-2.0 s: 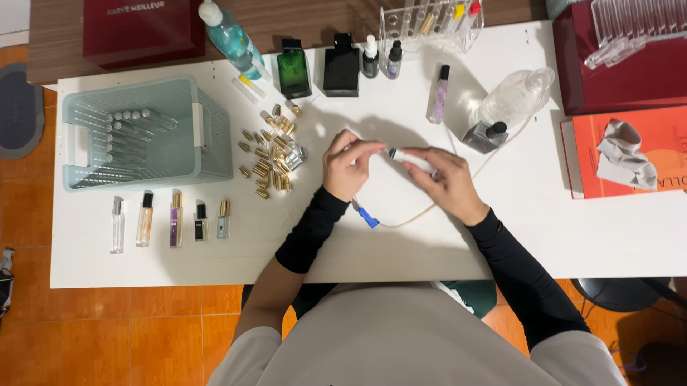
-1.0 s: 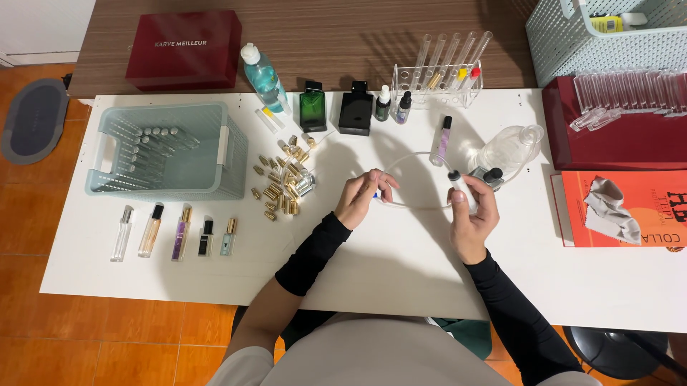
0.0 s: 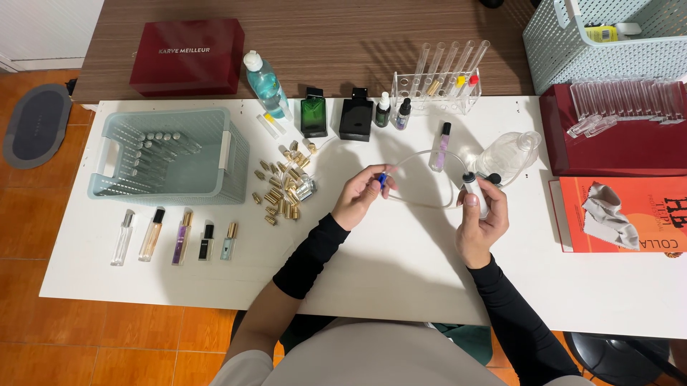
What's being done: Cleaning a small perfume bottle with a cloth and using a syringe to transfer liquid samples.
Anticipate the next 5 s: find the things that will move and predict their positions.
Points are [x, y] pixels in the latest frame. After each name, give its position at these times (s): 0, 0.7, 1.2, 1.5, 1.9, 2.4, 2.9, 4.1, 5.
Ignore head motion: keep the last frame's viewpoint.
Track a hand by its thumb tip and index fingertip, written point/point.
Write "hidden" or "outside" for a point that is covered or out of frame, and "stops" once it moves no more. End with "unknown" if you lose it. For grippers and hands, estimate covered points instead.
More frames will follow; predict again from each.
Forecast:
clear plastic syringe: [476, 193] [453, 183] [424, 178] [408, 186] [370, 199] [383, 203] [424, 171] [608, 182] [582, 153]
clear tubing with blue clamp: [382, 180] [376, 157] [343, 147] [341, 164] [316, 166] [328, 153] [333, 154] [413, 266] [409, 261]
left hand: [380, 180]/[396, 174] [394, 192]/[399, 176] [402, 168]/[432, 173] [376, 170]/[419, 177] [323, 162]/[361, 181] [329, 146]/[365, 169] [365, 128]/[401, 123] [456, 179]/[459, 166] [455, 180]/[456, 170]
right hand: [471, 194]/[476, 180] [453, 197]/[460, 172] [441, 203]/[439, 201] [423, 217]/[424, 215] [391, 240]/[399, 237] [407, 252]/[418, 250] [471, 228]/[492, 225] [572, 184]/[586, 186] outside/[587, 176]

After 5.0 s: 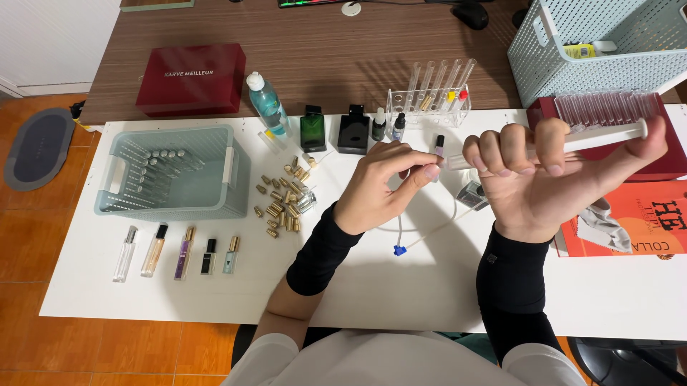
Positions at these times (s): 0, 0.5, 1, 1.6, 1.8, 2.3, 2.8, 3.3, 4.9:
clear plastic syringe: [547, 147] [544, 151] [541, 161] [561, 186] [573, 191] [426, 186] [413, 192] [419, 187] [425, 171]
clear tubing with blue clamp: [399, 250] [400, 251] [398, 259] [390, 277] [390, 259] [393, 210] [377, 187] [375, 171] [393, 168]
left hand: [438, 173]/[438, 164] [440, 175]/[441, 166] [436, 182]/[442, 183] [430, 194]/[435, 203] [407, 181]/[417, 185] [315, 130]/[326, 135] [204, 134]/[219, 121] [227, 138]/[254, 115] [384, 161]/[390, 161]
right hand: [659, 150]/[552, 166] [639, 141]/[555, 169] [643, 154]/[552, 177] [679, 183]/[572, 202] outside/[575, 222] [388, 223]/[389, 168] [400, 205]/[389, 182] [412, 197]/[391, 180] [391, 179]/[405, 173]

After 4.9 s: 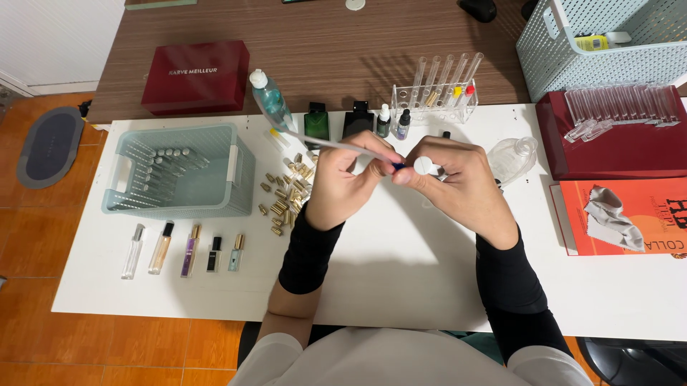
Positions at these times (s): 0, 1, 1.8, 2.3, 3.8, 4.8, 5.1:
clear plastic syringe: [429, 169] [645, 126] [608, 96] [622, 87] [679, 123] [510, 185] [476, 197]
clear tubing with blue clamp: [397, 166] [394, 197] [393, 198] [392, 198] [389, 214] stops
small clear glass perfume bottle: hidden hidden hidden hidden hidden [468, 159] [427, 174]
left hand: [388, 160]/[393, 159] [388, 182]/[396, 185] [389, 182]/[401, 192] [387, 182]/[395, 194] [380, 174]/[392, 186] [428, 187]/[427, 140] [418, 190]/[424, 141]
right hand: [394, 178]/[409, 171] outside [686, 70]/[624, 121] [670, 68]/[621, 118] [652, 118]/[670, 106] [475, 171]/[484, 134] [431, 197]/[439, 155]

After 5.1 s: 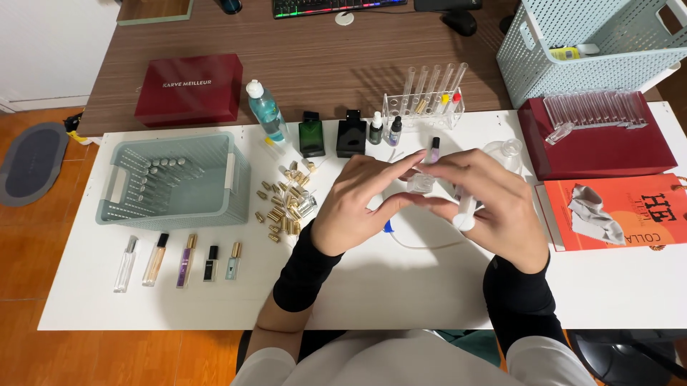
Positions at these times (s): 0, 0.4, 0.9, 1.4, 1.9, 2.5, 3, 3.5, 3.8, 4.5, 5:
clear plastic syringe: [467, 204] [559, 176] [554, 151] [516, 143] [501, 151] [484, 153] [480, 153] [451, 144] [487, 135] [590, 127] [585, 132]
small clear glass perfume bottle: [421, 183] [406, 169] [418, 172] [417, 176] [417, 179] [418, 182] [419, 183] [409, 175] [389, 175] [359, 188] hidden
left hand: [413, 199]/[417, 153] [412, 190]/[407, 154] [421, 189]/[420, 163] [421, 192]/[419, 165] [420, 194]/[420, 169] [421, 197]/[420, 172] [421, 197]/[420, 172] [416, 189]/[414, 166] [396, 182]/[389, 165] [358, 200]/[358, 184] [380, 173]/[379, 154]
right hand: [426, 205]/[431, 166] [532, 183]/[522, 171] [644, 154]/[556, 178] [594, 122]/[530, 172] [580, 126]/[531, 173] [535, 126]/[526, 162] [514, 133]/[517, 146] [460, 147]/[461, 112] [491, 133]/[505, 114] [598, 125]/[615, 116] [572, 179]/[585, 170]

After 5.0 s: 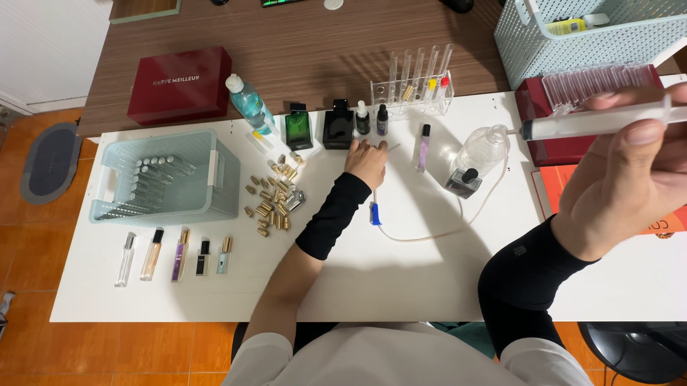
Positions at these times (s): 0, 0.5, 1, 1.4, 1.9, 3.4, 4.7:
clear plastic syringe: [598, 121] [588, 132] [500, 164] [451, 177] [429, 190] [415, 190] [587, 162]
clear tubing with blue clamp: [376, 214] [379, 233] [314, 265] [275, 264] [265, 272] [281, 230] [333, 191]
left hand: [381, 168]/[380, 148] [394, 166]/[383, 174] [376, 202]/[379, 192] [363, 195]/[366, 186] [361, 192]/[362, 178] [355, 173]/[358, 166] [371, 178]/[381, 190]
right hand: [582, 173]/[598, 163] [589, 131]/[626, 108] [503, 167]/[554, 154] [456, 180]/[454, 162] [413, 204]/[420, 174] [402, 195]/[408, 174] [593, 176]/[587, 159]

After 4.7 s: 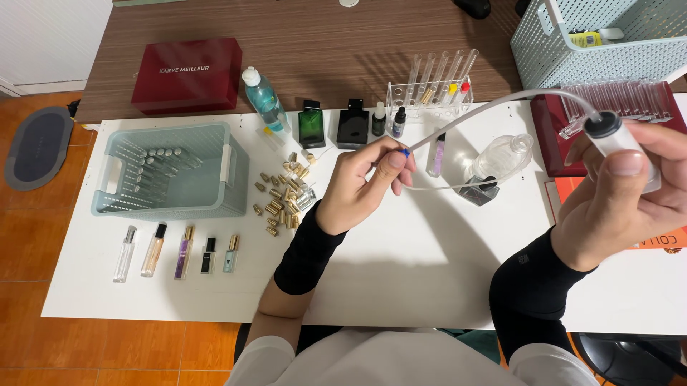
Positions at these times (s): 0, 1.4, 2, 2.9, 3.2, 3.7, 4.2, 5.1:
clear plastic syringe: [620, 148] [447, 159] [405, 156] [372, 202] [375, 207] [379, 193] [413, 172] [576, 168]
clear tubing with blue clamp: [405, 153] [350, 189] [327, 176] [293, 158] [303, 167] [298, 167] [335, 155] [391, 226]
left hand: [403, 157]/[410, 171] [419, 174]/[430, 135] [360, 140]/[397, 134] [309, 141]/[345, 158] [315, 140]/[348, 158] [320, 136]/[356, 149] [342, 133]/[392, 129] [427, 157]/[432, 121]
right hand: [629, 160]/[618, 147] [452, 152]/[458, 134] [414, 169]/[430, 172] [392, 239]/[404, 241] [395, 252]/[409, 254] [411, 252]/[426, 257] [425, 224]/[471, 180] [577, 182]/[558, 157]

